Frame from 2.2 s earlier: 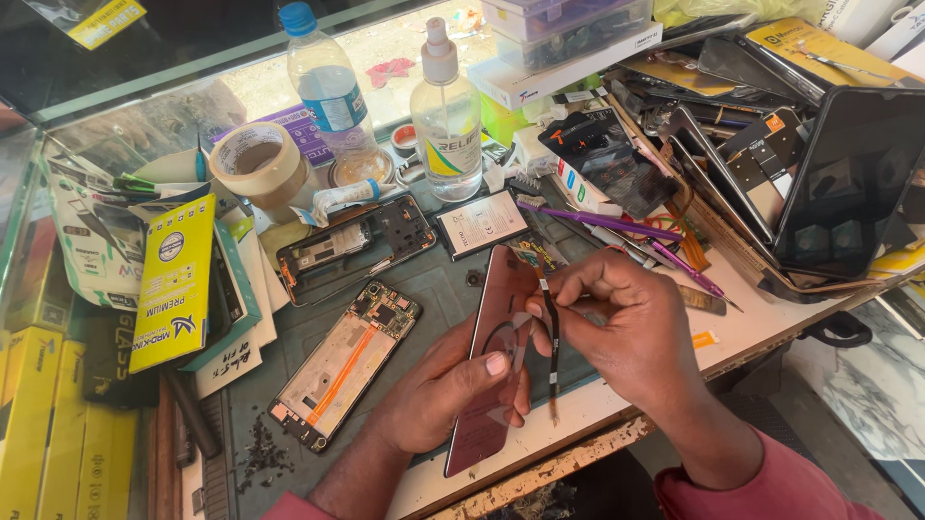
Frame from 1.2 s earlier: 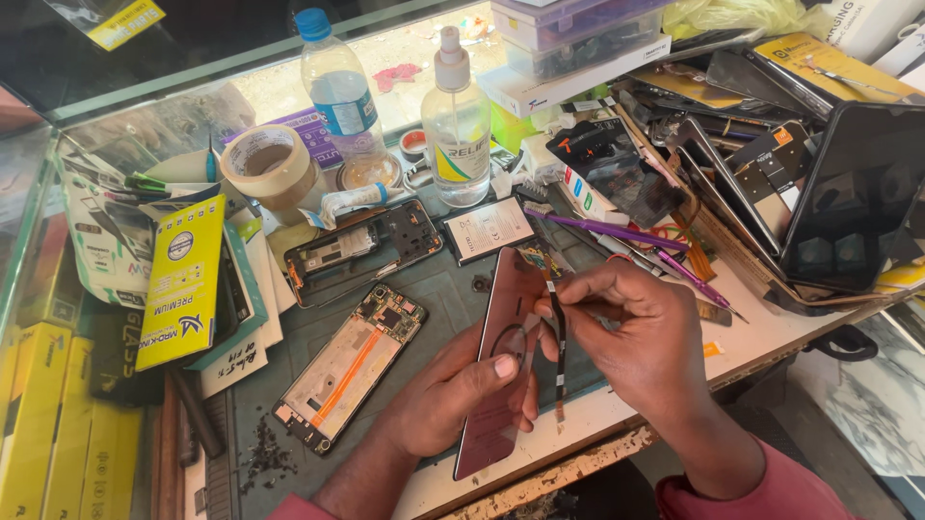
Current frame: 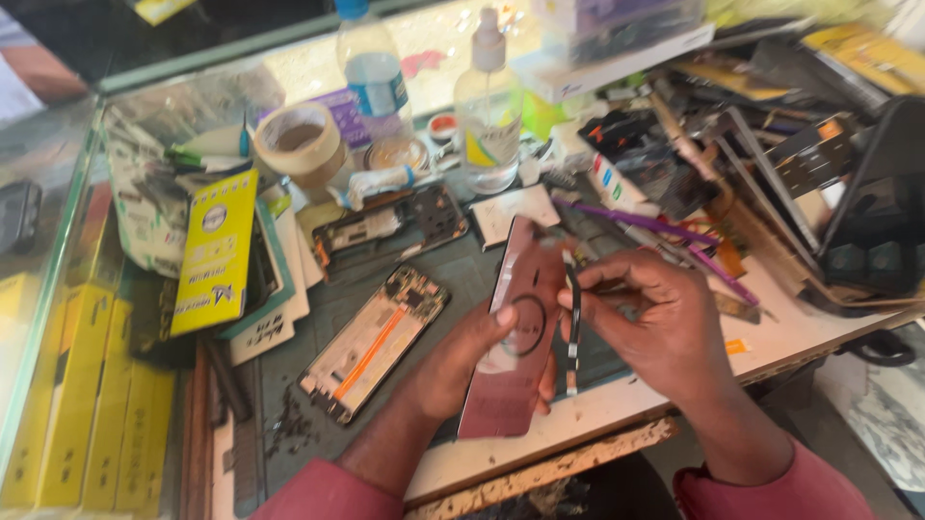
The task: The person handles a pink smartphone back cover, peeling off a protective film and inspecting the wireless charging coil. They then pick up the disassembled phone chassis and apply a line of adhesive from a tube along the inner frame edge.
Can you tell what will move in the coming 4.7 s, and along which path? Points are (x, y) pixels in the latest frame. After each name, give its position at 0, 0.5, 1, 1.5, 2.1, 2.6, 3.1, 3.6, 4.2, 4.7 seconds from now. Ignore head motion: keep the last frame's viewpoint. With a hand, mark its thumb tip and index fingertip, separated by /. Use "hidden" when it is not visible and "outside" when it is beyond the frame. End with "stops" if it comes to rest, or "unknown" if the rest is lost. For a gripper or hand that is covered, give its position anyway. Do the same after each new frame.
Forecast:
pink phone panel with flex cable: (512, 329) (510, 318) (517, 335) (570, 467) outside outside outside outside outside outside
left hand: (508, 301)/(561, 333) (490, 295)/(553, 333) (516, 318)/(561, 363) (605, 477)/(633, 371) (625, 510)/outside outside/(527, 441) outside/(589, 466) (497, 519)/(588, 462) (482, 512)/(588, 453) (487, 500)/(591, 445)
right hand: (577, 299)/(583, 285) (586, 297)/(569, 254) (631, 263)/(622, 248) (678, 453)/(654, 398) outside outside (613, 321)/(606, 300) (581, 295)/(579, 278) (568, 277)/(574, 266) (565, 276)/(574, 261)

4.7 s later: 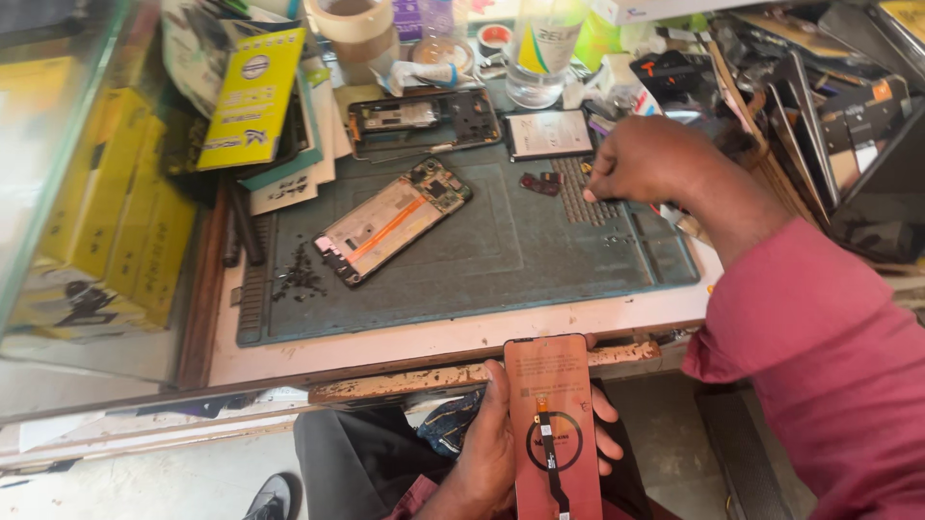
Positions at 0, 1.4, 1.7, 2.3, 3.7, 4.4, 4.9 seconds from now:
pink phone panel with flex cable: (554, 430) (538, 407) (543, 413) stops
clear protective film: (554, 428) (538, 405) (543, 410) stops
small thin metal blade: hidden (587, 169) (610, 177) (609, 315) (593, 330) stops
left hand: (484, 362)/(584, 344) (466, 332)/(576, 317) (470, 339)/(580, 324) (489, 346)/(589, 338) (497, 350)/(587, 359) stops
right hand: (591, 202)/(602, 192) (598, 182)/(589, 144) (617, 171)/(607, 155) (636, 312)/(628, 301) (611, 335)/(601, 324) stops

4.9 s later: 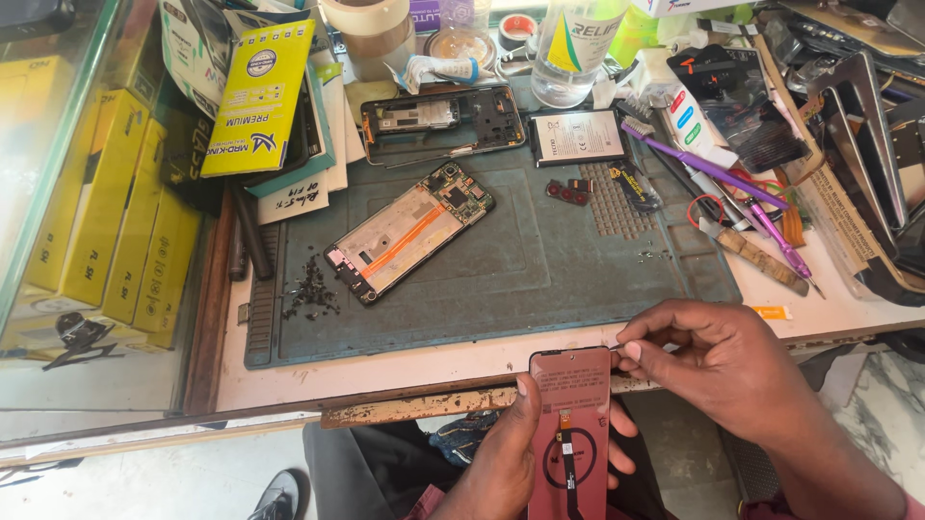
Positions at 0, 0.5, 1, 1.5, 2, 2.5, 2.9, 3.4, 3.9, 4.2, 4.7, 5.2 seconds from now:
pink phone panel with flex cable: (569, 443) (571, 442) (571, 441) (572, 444) (585, 456) (583, 461) (575, 461) (577, 465) (578, 465) (578, 467) (577, 460) (556, 436)
clear protective film: (569, 439) (571, 438) (571, 437) (572, 440) (585, 451) (583, 457) (575, 457) (577, 461) (581, 458) (581, 457) (582, 463) outside
small thin metal blade: (616, 348) (617, 349) (615, 358) (615, 361) (629, 369) (629, 379) (627, 372) (626, 381) hidden hidden hidden hidden
left hand: (514, 376)/(603, 380) (518, 377)/(605, 381) (520, 383)/(601, 384) (521, 386)/(609, 382) (538, 387)/(619, 386) (538, 392)/(619, 405) (527, 390)/(610, 393) (529, 393)/(612, 397) (531, 396)/(613, 396) (533, 404)/(608, 407) (520, 396)/(608, 386) (488, 356)/(584, 341)
right hand: (638, 351)/(627, 345) (636, 353)/(625, 344) (636, 364)/(620, 357) (637, 365)/(621, 359) (648, 376)/(632, 364) (650, 382)/(627, 380) (639, 373)/(624, 366) (645, 387)/(626, 378) (629, 404)/(638, 383) (633, 421)/(646, 400) (659, 504)/(667, 472) outside

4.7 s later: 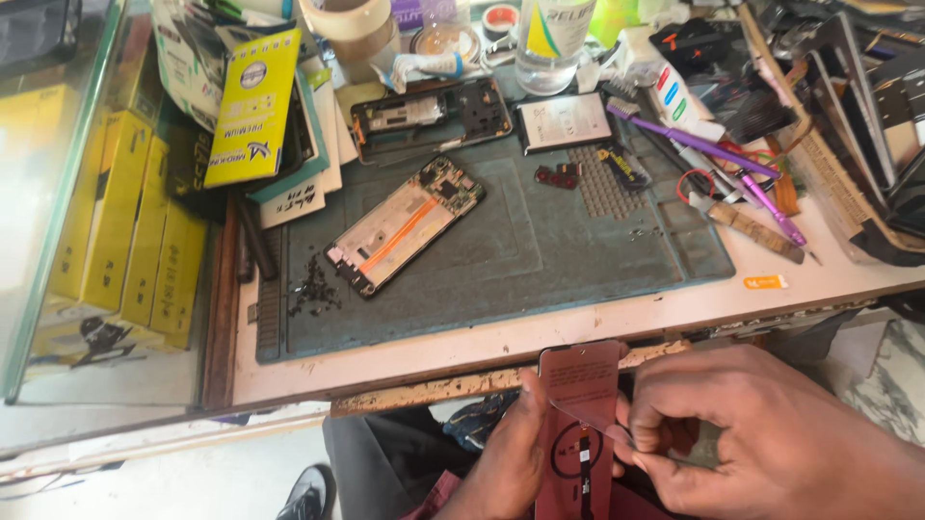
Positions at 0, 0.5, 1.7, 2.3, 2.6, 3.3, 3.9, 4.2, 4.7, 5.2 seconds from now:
pink phone panel with flex cable: (578, 438) (556, 415) (534, 404) (544, 413) (544, 412) (543, 410) (546, 411) (544, 412) (539, 340) (520, 307)
clear protective film: (584, 441) (610, 515) outside (787, 32) (736, 53) stops
left hand: (519, 378)/(608, 364) (483, 341)/(581, 321) (465, 356)/(551, 327) (473, 361)/(571, 343) (474, 358)/(574, 342) (479, 361)/(571, 341) (480, 359)/(575, 341) (474, 356)/(574, 338) (430, 269)/(545, 224) (413, 257)/(534, 194)
right hand: (659, 476)/(667, 445) outside outside outside outside (683, 129)/(659, 117) (664, 191)/(652, 178) (666, 192)/(653, 183) (723, 239)/(701, 221) (648, 375)/(615, 360)

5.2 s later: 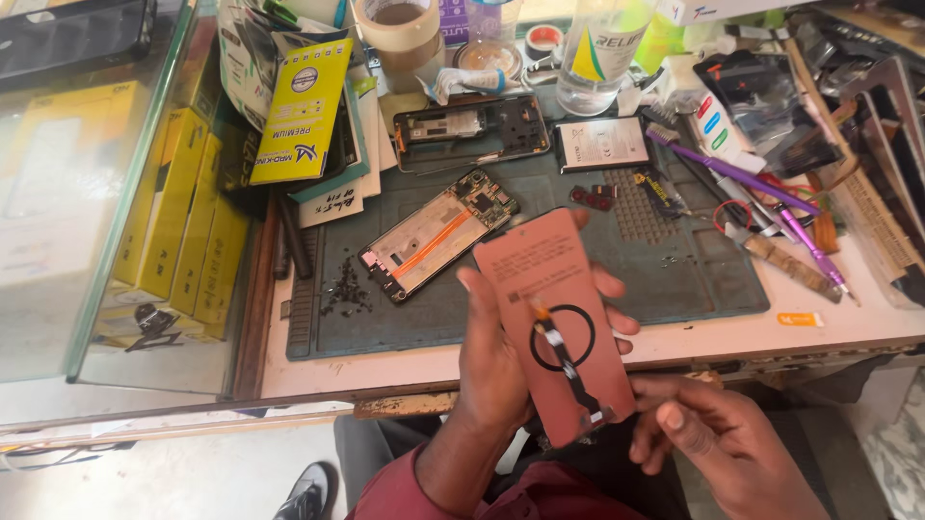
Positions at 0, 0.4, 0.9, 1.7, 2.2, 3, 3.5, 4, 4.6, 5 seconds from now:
pink phone panel with flex cable: (554, 326) (555, 328) (549, 308) (555, 305) (558, 294) (562, 290) (574, 290) (581, 291) (583, 291) (589, 293)
left hand: (456, 270)/(572, 219) (455, 331)/(597, 222) (503, 337)/(585, 217) (614, 354)/(641, 306) (620, 359)/(647, 343) (625, 355)/(648, 334) (644, 354)/(659, 329) (653, 358)/(670, 329) stops
right hand: (671, 406)/(637, 388) (643, 389)/(616, 369) (638, 368)/(615, 357) (679, 385)/(682, 364) (639, 406)/(672, 389) (641, 404)/(684, 418) (651, 408)/(699, 429) (661, 413)/(711, 416) (670, 415)/(687, 418) (670, 415)/(688, 420)

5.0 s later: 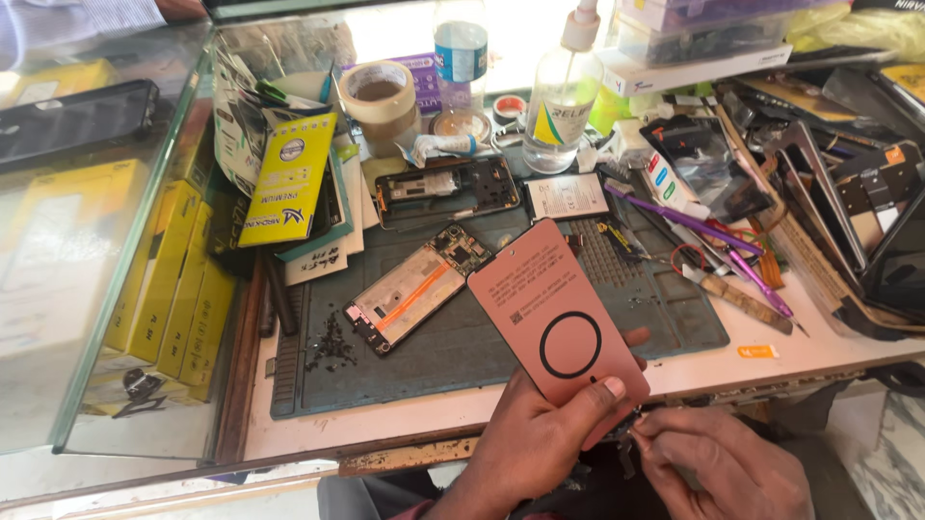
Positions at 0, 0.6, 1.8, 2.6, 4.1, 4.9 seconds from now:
pink phone panel with flex cable: (558, 326) (545, 313) (579, 328) (585, 315) (594, 322) (576, 313)
left hand: (615, 378)/(633, 354) (601, 370)/(622, 337) (638, 384)/(673, 349) (638, 362)/(671, 338) (642, 369)/(674, 343) (621, 355)/(651, 329)
right hand: (642, 438)/(658, 442) (691, 442)/(705, 429) (659, 434)/(642, 416) (654, 421)/(634, 403) (660, 409)/(637, 408) (668, 412)/(639, 412)

